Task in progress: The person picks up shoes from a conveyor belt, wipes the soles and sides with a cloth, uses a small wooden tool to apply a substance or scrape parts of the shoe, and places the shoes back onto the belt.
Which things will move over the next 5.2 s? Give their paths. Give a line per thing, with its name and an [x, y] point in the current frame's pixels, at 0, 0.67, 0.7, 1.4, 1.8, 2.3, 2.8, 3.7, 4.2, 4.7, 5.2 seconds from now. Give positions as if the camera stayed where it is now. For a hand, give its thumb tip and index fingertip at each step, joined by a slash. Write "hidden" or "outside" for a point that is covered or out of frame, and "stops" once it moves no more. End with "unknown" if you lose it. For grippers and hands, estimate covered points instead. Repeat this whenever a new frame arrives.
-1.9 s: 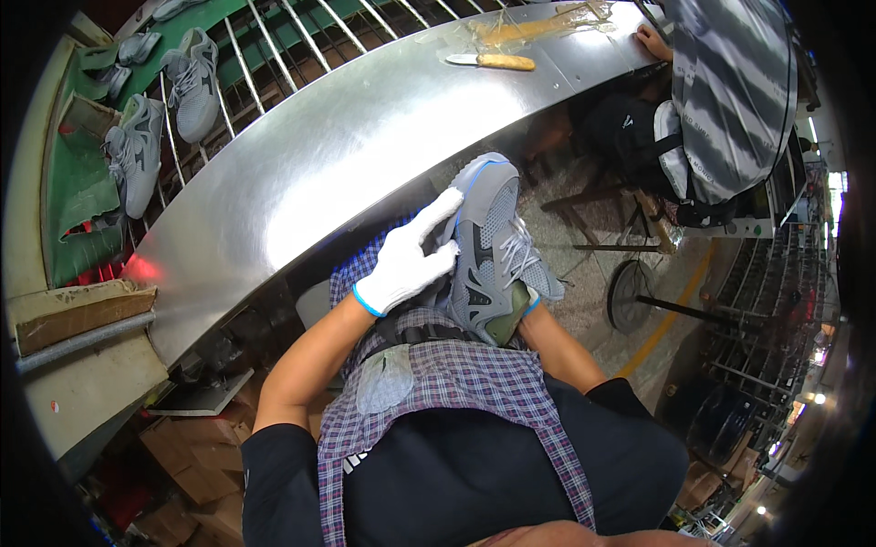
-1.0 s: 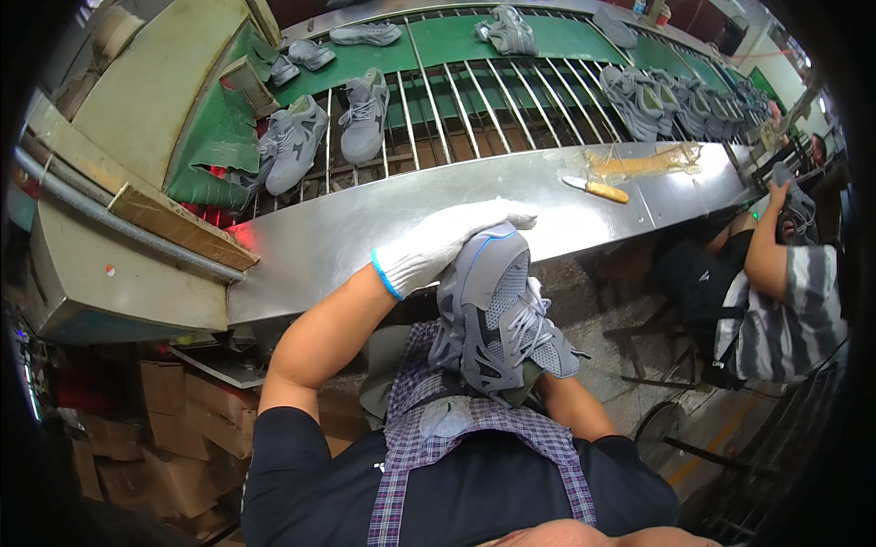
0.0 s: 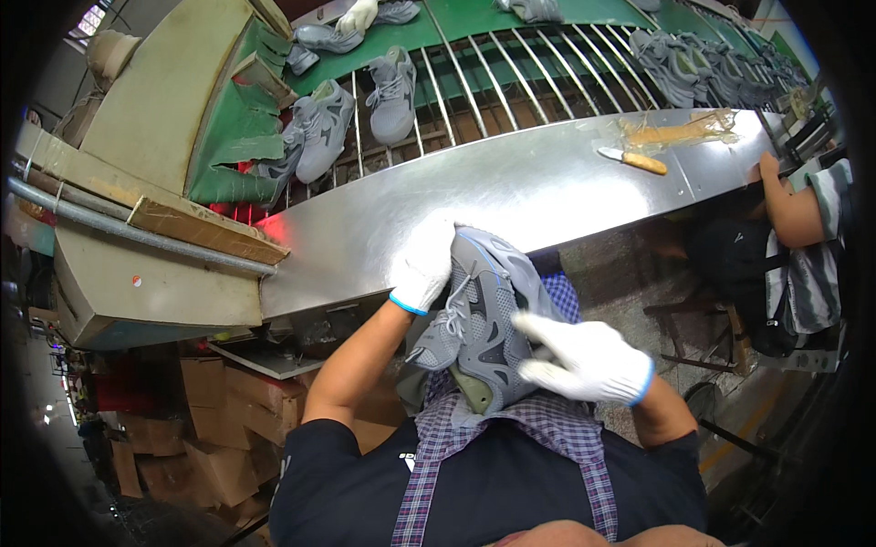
gray sneaker with sole: [490, 317] [501, 313] [499, 310] [491, 316] [489, 324] [476, 312] [472, 337] [490, 343] [527, 331] [494, 344] [511, 324]
left hand: [448, 224]/[464, 223] [466, 221]/[481, 216] [463, 222]/[479, 217] [489, 209]/[481, 209] [497, 213]/[489, 219] [426, 202]/[451, 198] [455, 238]/[461, 216] [432, 276]/[452, 265] [509, 356]/[511, 298] [440, 349]/[464, 291] [509, 396]/[501, 336]
right hand: [528, 355]/[527, 313] [495, 227]/[485, 214] [499, 233]/[491, 215] [506, 258]/[507, 192] [521, 315]/[513, 265] [502, 244]/[496, 223] [501, 276]/[495, 258] [512, 338]/[523, 221] [544, 294]/[530, 259] [537, 359]/[541, 322] [516, 393]/[518, 328]

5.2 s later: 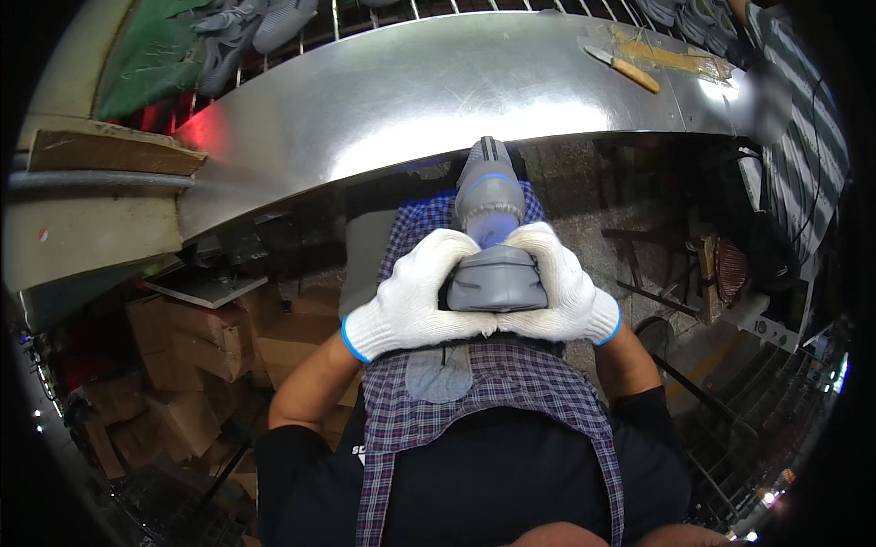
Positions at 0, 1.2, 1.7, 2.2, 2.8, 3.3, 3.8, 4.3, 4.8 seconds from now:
gray sneaker with sole: [493, 232] [515, 214] [508, 103] [563, 31] [349, 34] [446, 97] [475, 42] [453, 51] [451, 68]
wooden-handled knife: [623, 68] [623, 68] [623, 68] [623, 68] [590, 63] [552, 60] [417, 101] [408, 99] [626, 54]
left hand: [488, 324]/[480, 247] [509, 278]/[469, 225] [496, 138]/[411, 29] [583, 114]/[569, 9] [330, 62]/[264, 36] [426, 166]/[374, 122] [436, 83]/[417, 21] [438, 116]/[358, 44] [417, 128]/[355, 49]
right hand: [496, 321]/[503, 238] [537, 277]/[529, 189] [526, 102]/[496, 66] [602, 21]/outside [651, 104]/[645, 77] [571, 81]/[572, 56] [433, 113]/[458, 101] [430, 114]/[446, 95] [610, 60]/[623, 58]

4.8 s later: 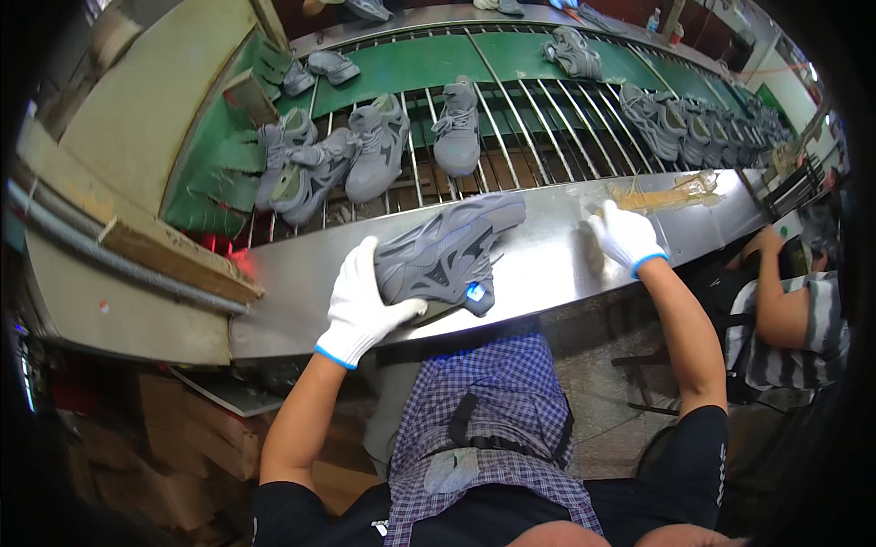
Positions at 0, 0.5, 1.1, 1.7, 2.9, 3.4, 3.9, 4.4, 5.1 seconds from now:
gray sneaker with sole: [445, 256] [434, 277] [447, 266] [453, 270] [434, 284] [434, 307] [451, 372] [458, 372] [470, 327]
wooden-handled knife: [597, 212] [574, 232] [514, 246] [527, 264] [547, 256] [607, 244] stops
left hand: [418, 307]/[368, 238] [523, 224]/[514, 193] [414, 302]/[387, 237] [439, 296]/[427, 224] [478, 286]/[477, 219] [379, 265]/[377, 244] [436, 261]/[432, 259] [446, 265]/[444, 259] [407, 248]/[424, 254]
right hand: [585, 219]/[598, 212] [563, 245]/[579, 228] [500, 262]/[514, 248] [526, 277]/[536, 257] [538, 267]/[543, 268] [503, 276]/[499, 253] [502, 372]/[498, 363] [487, 356]/[492, 349] [500, 365]/[486, 330]

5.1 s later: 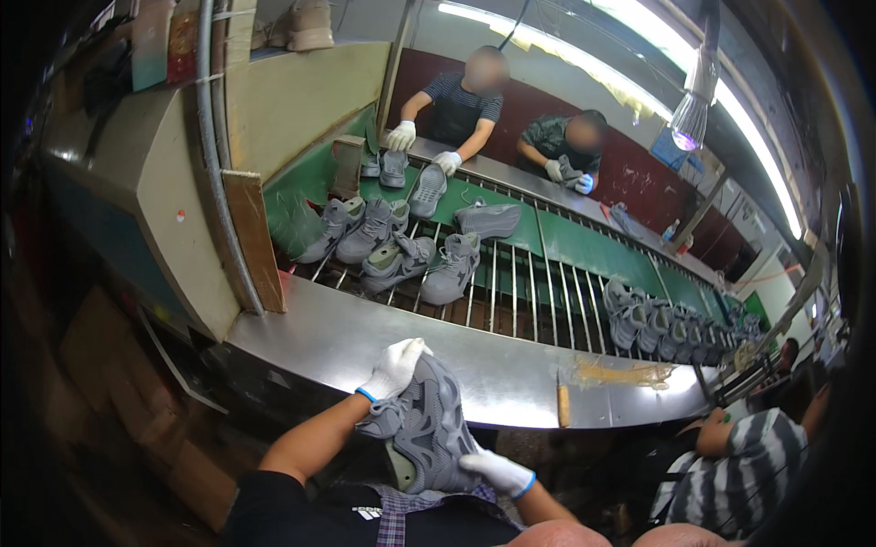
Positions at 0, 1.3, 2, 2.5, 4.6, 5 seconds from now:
gray sneaker with sole: [427, 427] [601, 307] stops
gray rubber sole: [427, 190] [427, 190] [427, 190] [447, 204] hidden hidden
left hand: [419, 342]/[426, 353] [354, 359]/[352, 349] [396, 327]/[391, 313] [423, 224]/[433, 200] [480, 303]/[489, 283] [447, 347]/[452, 329]
right hand: [454, 450]/[446, 427] [431, 298]/[428, 297] [457, 287]/[451, 287] [455, 297]/[445, 297] [448, 303]/[475, 293] [433, 350]/[443, 337]

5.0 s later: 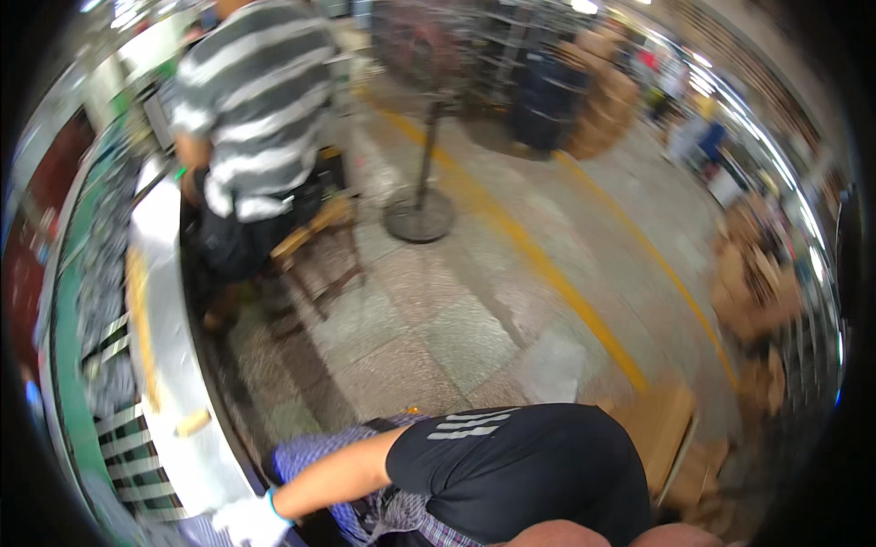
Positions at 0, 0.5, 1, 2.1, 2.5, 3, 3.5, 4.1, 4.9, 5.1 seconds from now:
gray laced shoe upper: outside outside outside [285, 467] [308, 462] [342, 463] [344, 473] [341, 471] [337, 460] [341, 462]
gray rubber sole: hidden outside outside outside outside [280, 539] [243, 515] [232, 506] hidden hidden
left hand: outside outside outside outside outside [279, 506]/[257, 492] [280, 513]/[264, 494] [274, 509]/[265, 492] [289, 466]/[260, 436] [292, 470]/[265, 441]
right hand: [242, 540]/[225, 535] [275, 542]/[262, 544] outside/[180, 514] [270, 432]/[280, 464] [281, 432]/[297, 461] [316, 435]/[327, 459] [322, 453]/[334, 469] [325, 455]/[329, 467] [313, 433]/[311, 450] [317, 436]/[313, 451]

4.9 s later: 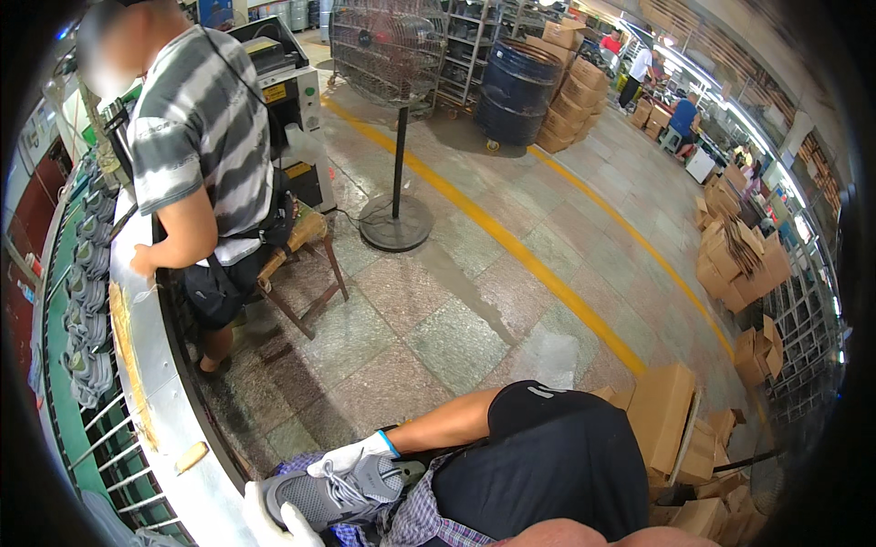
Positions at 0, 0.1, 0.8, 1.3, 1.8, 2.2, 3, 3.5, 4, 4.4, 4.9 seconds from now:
gray laced shoe upper: [335, 492] [340, 493] [315, 464] [322, 447] [321, 450] [319, 457] [319, 526] outside outside outside outside
gray rubber sole: hidden hidden [302, 510] [304, 508] [299, 503] [306, 503] outside outside [328, 535] [327, 543] [331, 522]
left hand: [288, 511]/[252, 489] [292, 515]/[259, 493] [308, 511]/[269, 501] [318, 508]/[275, 506] [317, 505]/[272, 499] [333, 503]/[295, 503] outside outside outside outside outside
right hand: [306, 472]/[310, 488] [310, 474]/[311, 489] [298, 462]/[296, 472] [301, 434]/[299, 460] [296, 425]/[301, 464] [294, 436]/[295, 455] [286, 500]/[306, 521] [352, 531]/[310, 546] outside outside outside

